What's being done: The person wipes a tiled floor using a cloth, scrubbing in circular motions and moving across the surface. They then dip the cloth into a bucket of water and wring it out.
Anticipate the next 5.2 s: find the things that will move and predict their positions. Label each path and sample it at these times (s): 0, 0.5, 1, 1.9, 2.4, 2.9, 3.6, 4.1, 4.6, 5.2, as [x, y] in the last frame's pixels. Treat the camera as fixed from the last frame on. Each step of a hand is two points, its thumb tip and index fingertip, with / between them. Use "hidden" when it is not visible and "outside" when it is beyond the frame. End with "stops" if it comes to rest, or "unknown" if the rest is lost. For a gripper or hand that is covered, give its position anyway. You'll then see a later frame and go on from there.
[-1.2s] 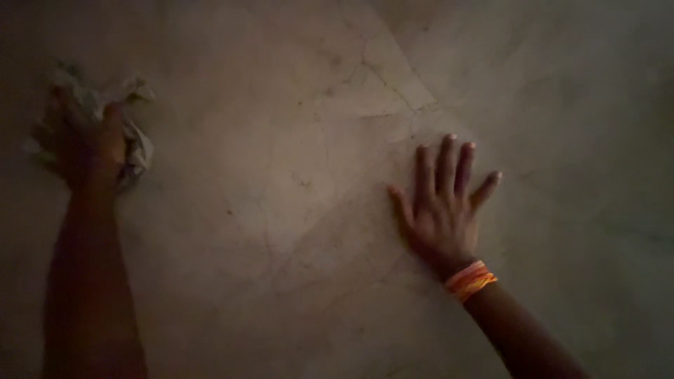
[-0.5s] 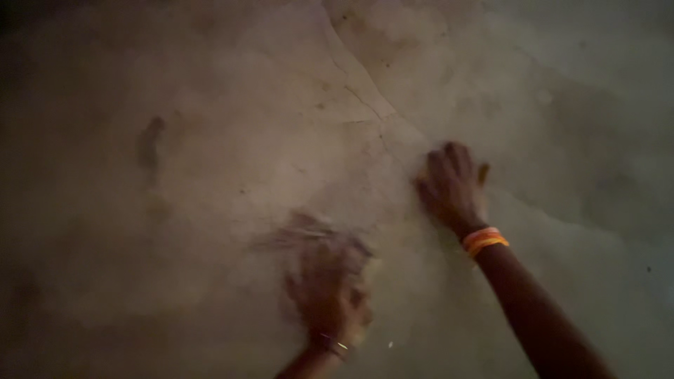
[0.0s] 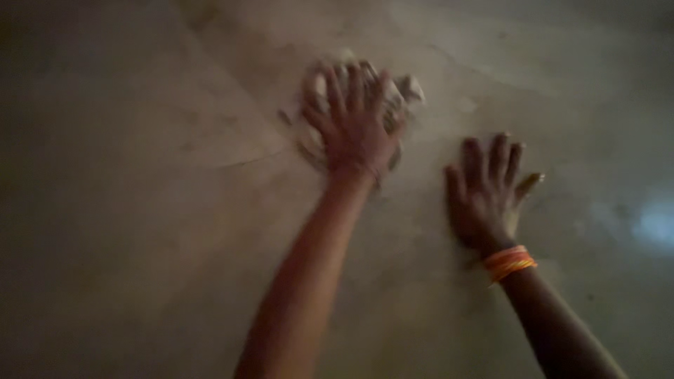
grey-brown cleaning cloth: [356, 111] [366, 52] [393, 304] [531, 134] [472, 221] [484, 168] [480, 168] [484, 161] [487, 191] outside
dark water bucket: hidden outside outside outside outside outside outside outside outside [564, 171]
left hand: [404, 120]/[381, 70] [411, 69]/[399, 20] [384, 373]/[417, 326] [580, 174]/[585, 129] [471, 248]/[483, 230] [508, 180]/[509, 140] [503, 180]/[487, 145] [504, 167]/[490, 141] [499, 177]/[477, 154] outside
right hand: [451, 171]/[473, 142] [448, 168]/[482, 134] [530, 208]/[548, 175] [616, 191]/[615, 165] [617, 215]/[663, 162] outside outside outside outside [657, 253]/[625, 247]

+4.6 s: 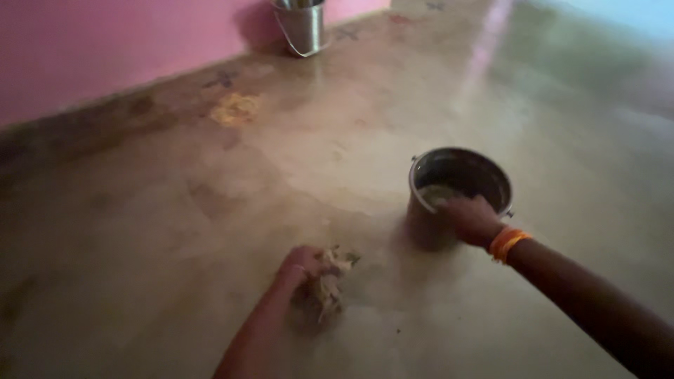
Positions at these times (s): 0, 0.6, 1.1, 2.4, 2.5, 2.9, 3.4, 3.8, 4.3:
grey-brown cleaning cloth: [329, 279] [350, 218] [353, 251] [355, 264] [357, 269] [351, 253] [361, 237] [366, 199] [355, 262]
dark water bucket: [455, 196] [356, 259] [355, 269] stops
left hand: [330, 267]/[322, 256] [337, 180]/[323, 159] [371, 232]/[360, 206] [332, 269]/[334, 257] [331, 265]/[329, 255] [360, 254]/[352, 237] [357, 291]/[346, 227] [349, 273]/[343, 258] [344, 246]/[344, 235]
right hand: [451, 218]/[443, 213] [390, 296]/[370, 294] [380, 249]/[374, 199] [356, 243]/[338, 233] [352, 242]/[342, 234] [358, 278]/[359, 274] [350, 192]/[353, 198] [385, 127]/[382, 131] [359, 260]/[360, 256]

